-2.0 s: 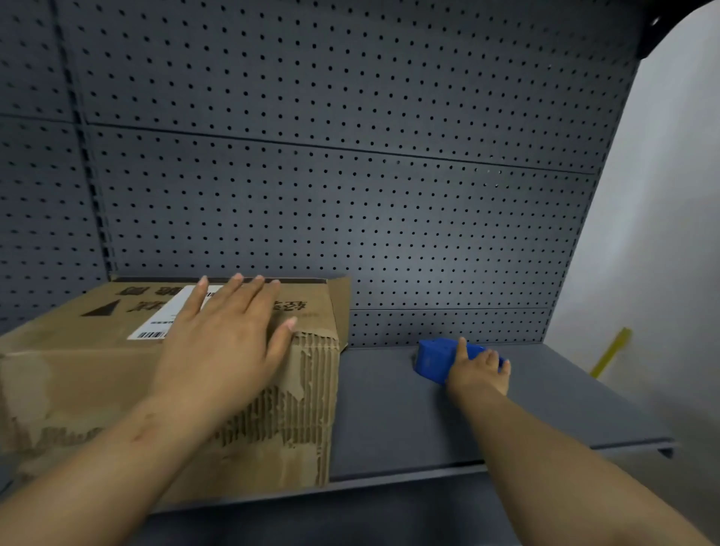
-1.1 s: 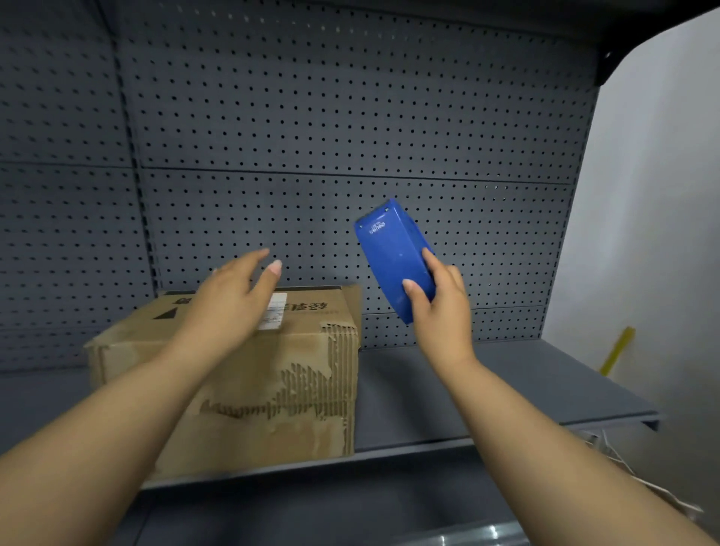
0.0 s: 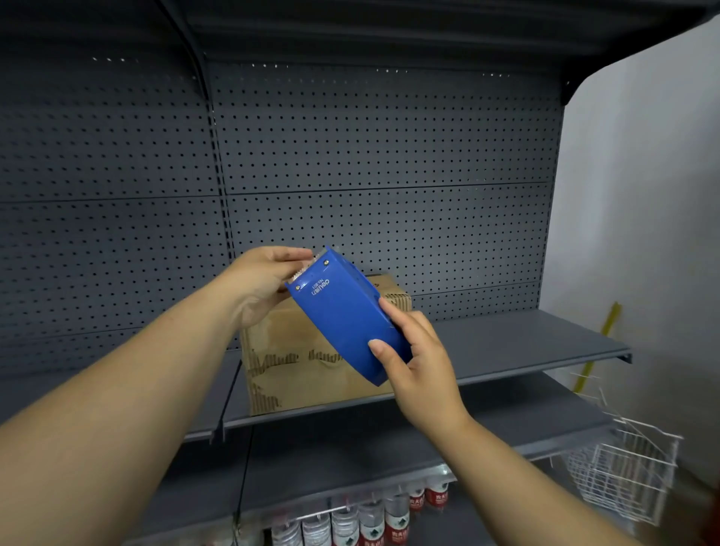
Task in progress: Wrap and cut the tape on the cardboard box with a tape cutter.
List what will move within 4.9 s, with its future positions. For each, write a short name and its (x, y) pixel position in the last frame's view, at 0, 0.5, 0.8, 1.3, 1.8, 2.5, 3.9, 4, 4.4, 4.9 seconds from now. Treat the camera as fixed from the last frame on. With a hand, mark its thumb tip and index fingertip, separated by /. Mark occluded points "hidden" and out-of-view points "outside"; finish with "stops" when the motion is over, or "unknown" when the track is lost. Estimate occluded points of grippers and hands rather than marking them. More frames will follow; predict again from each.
blue tape cutter: (348, 315) (417, 320) (431, 328) (418, 339) (414, 335) (419, 333) (420, 338) (420, 339) (419, 337) (413, 296)
cardboard box: (313, 349) (313, 349) (313, 349) (313, 349) (313, 349) (313, 349) (313, 349) (313, 349) (313, 349) (319, 333)
left hand: (310, 261)/(315, 257) (379, 255)/(382, 263) (401, 269)/(401, 274) (400, 281)/(400, 286) (398, 285)/(398, 290) (402, 287)/(402, 291) (395, 292)/(404, 289) (392, 287)/(400, 287) (389, 307)/(399, 291) (383, 273)/(392, 270)
right hand: (370, 338)/(377, 296) (437, 339)/(440, 304) (447, 342)/(453, 311) (414, 327)/(441, 356) (410, 319)/(418, 349) (417, 319)/(430, 345) (422, 327)/(415, 344) (422, 327)/(414, 346) (425, 320)/(418, 351) (413, 291)/(408, 306)

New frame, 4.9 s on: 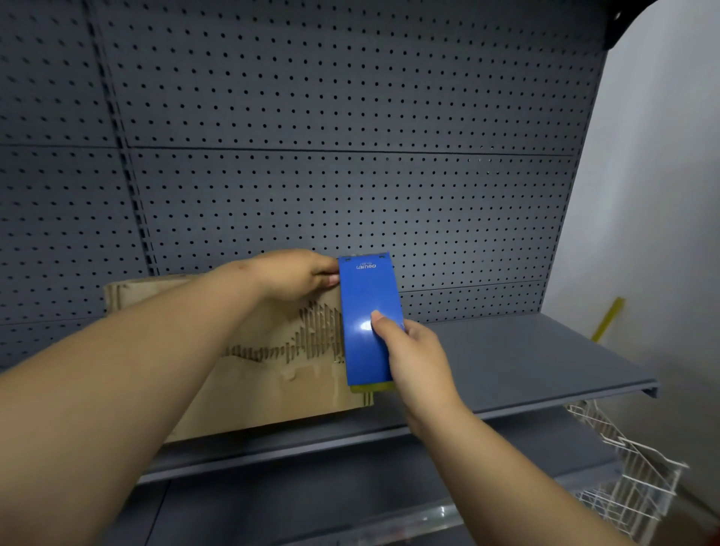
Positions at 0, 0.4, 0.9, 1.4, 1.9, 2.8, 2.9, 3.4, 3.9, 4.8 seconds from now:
blue tape cutter: (371, 321) (382, 302) (385, 331) (395, 339) (394, 346) (398, 338) (399, 342) (405, 332) (408, 323) (423, 354)
cardboard box: (248, 352) (259, 331) (264, 324) (275, 322) (274, 333) (273, 328) (273, 329) (269, 326) (269, 312) (277, 317)
left hand: (337, 277)/(352, 270) (351, 259)/(361, 258) (353, 253)/(370, 248) (354, 247)/(369, 248) (371, 252)/(373, 254) (384, 249)/(366, 255) (386, 247)/(368, 255) (383, 244)/(363, 252) (386, 239)/(362, 237) (396, 245)/(368, 249)
right hand: (372, 313)/(363, 336) (391, 295)/(379, 312) (389, 324)/(381, 354) (400, 328)/(396, 355) (397, 336)/(399, 364) (403, 330)/(404, 363) (405, 332)/(411, 365) (412, 321)/(427, 353) (411, 308)/(436, 342) (427, 344)/(453, 379)

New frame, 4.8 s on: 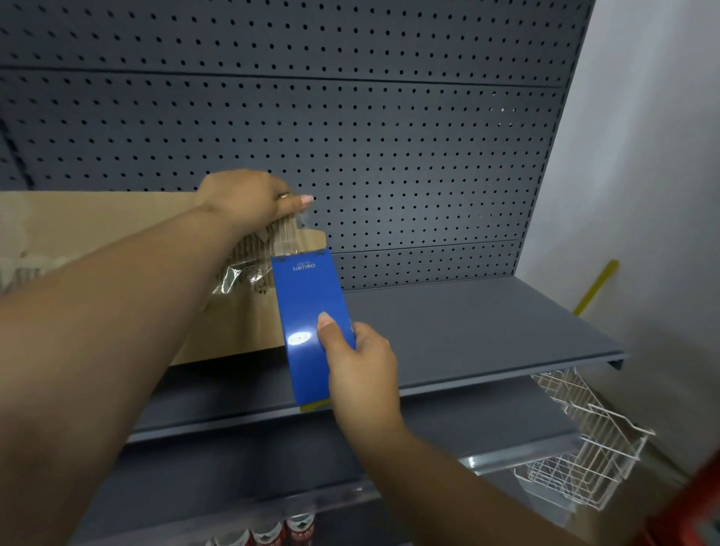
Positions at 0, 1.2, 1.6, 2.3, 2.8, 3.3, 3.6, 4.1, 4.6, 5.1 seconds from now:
blue tape cutter: (313, 326) (300, 352) (289, 347) (288, 345) (287, 342) (295, 374) (289, 362) (285, 315) (267, 333) (264, 351)
cardboard box: (152, 279) (147, 287) (143, 282) (132, 277) (132, 274) (135, 274) (130, 266) (122, 247) (120, 261) (121, 265)
left hand: (313, 193)/(290, 199) (261, 230)/(271, 207) (272, 236)/(289, 198) (292, 227)/(290, 198) (305, 227)/(300, 182) (303, 224)/(299, 180) (298, 220)/(293, 171) (292, 185)/(267, 153) (257, 227)/(265, 193) (265, 238)/(280, 202)
right hand: (323, 313)/(345, 357) (306, 335)/(326, 375) (290, 331)/(294, 368) (297, 318)/(300, 364) (298, 319)/(313, 368) (307, 349)/(319, 399) (301, 338)/(317, 387) (297, 286)/(321, 338) (278, 300)/(294, 353) (279, 325)/(289, 380)

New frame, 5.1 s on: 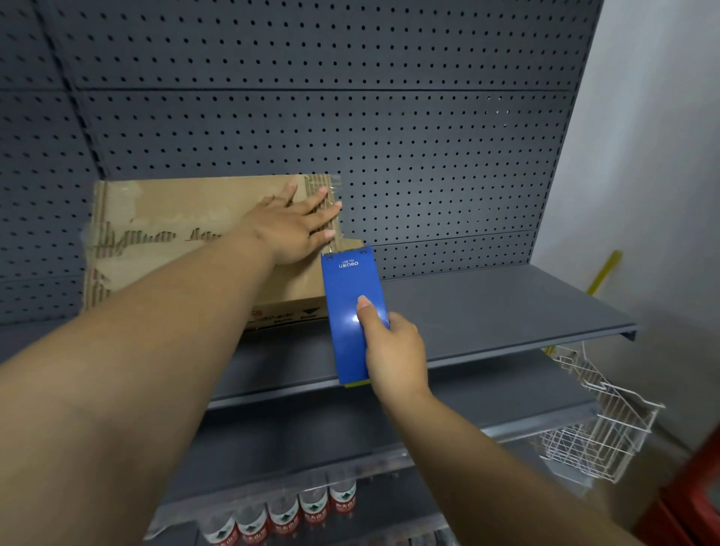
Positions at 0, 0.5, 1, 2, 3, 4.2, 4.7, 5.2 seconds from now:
blue tape cutter: (354, 315) (354, 342) (357, 367) (360, 354) (360, 343) (348, 355) (351, 359) (353, 296)
left hand: (330, 229)/(339, 198) (331, 227)/(338, 198) (330, 227)/(338, 196) (355, 266)/(358, 207) (346, 226)/(333, 207) (338, 276)/(361, 264) (335, 288)/(344, 276) (335, 221)/(344, 219)
right hand: (363, 296)/(379, 337) (364, 326)/(375, 367) (366, 353)/(371, 391) (370, 330)/(388, 370) (372, 319)/(382, 357) (357, 327)/(358, 366) (358, 331)/(358, 366) (363, 259)/(373, 297)

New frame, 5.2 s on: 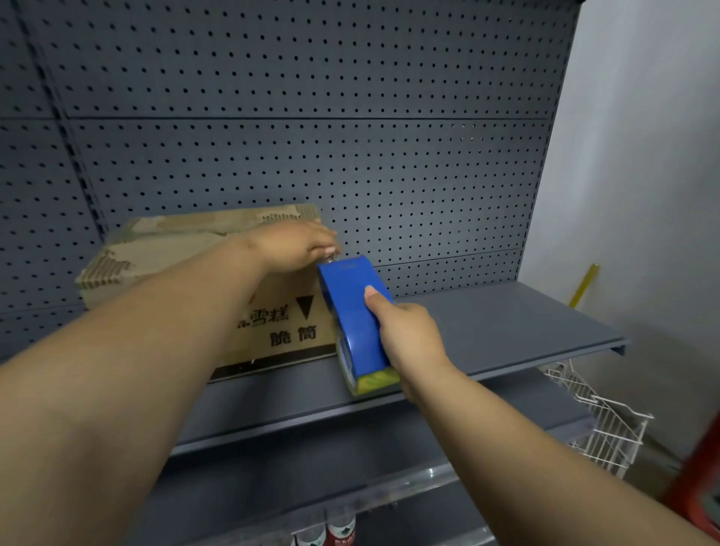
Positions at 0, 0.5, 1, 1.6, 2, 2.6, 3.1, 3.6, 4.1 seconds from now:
blue tape cutter: (358, 323) (341, 323) (338, 319) (339, 317) (358, 306) (366, 285) (407, 276) (375, 226) (371, 220)
left hand: (334, 247)/(343, 244) (339, 253)/(332, 258) (335, 250)/(339, 251) (336, 250)/(343, 245) (337, 252)/(342, 246) (332, 255)/(337, 251) (337, 251)/(336, 251) (337, 262)/(336, 264) (337, 270)/(352, 253)
right hand: (367, 286)/(378, 323) (349, 296)/(353, 329) (344, 292)/(365, 282) (315, 297)/(333, 281) (325, 288)/(341, 281) (331, 260)/(353, 267) (362, 266)/(388, 261) (353, 219)/(377, 187) (351, 211)/(378, 168)

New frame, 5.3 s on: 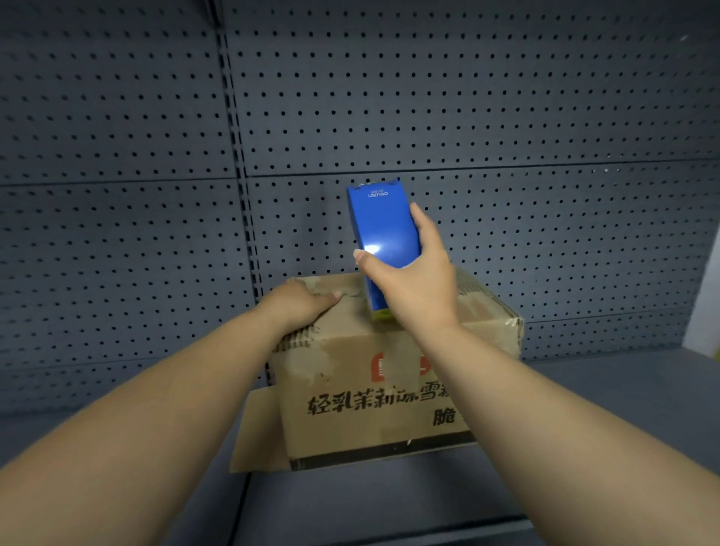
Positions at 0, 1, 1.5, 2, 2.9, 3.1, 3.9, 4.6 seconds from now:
blue tape cutter: (385, 245) (470, 464) (470, 476) (433, 500) (326, 384) (359, 468) outside outside
cardboard box: (388, 369) (431, 463) (447, 451) (456, 446) stops
left hand: (341, 291)/(306, 289) (390, 496)/(251, 413) (382, 452)/(269, 370) (384, 245)/(397, 313) (371, 152)/(342, 185) (370, 188)/(349, 221) (323, 329)/(322, 356) (335, 377)/(314, 392)
right hand: (359, 250)/(411, 201) (408, 523)/(501, 397) outside/(491, 409) outside/(471, 407) (283, 416)/(322, 443) (308, 501)/(332, 497) outside outside

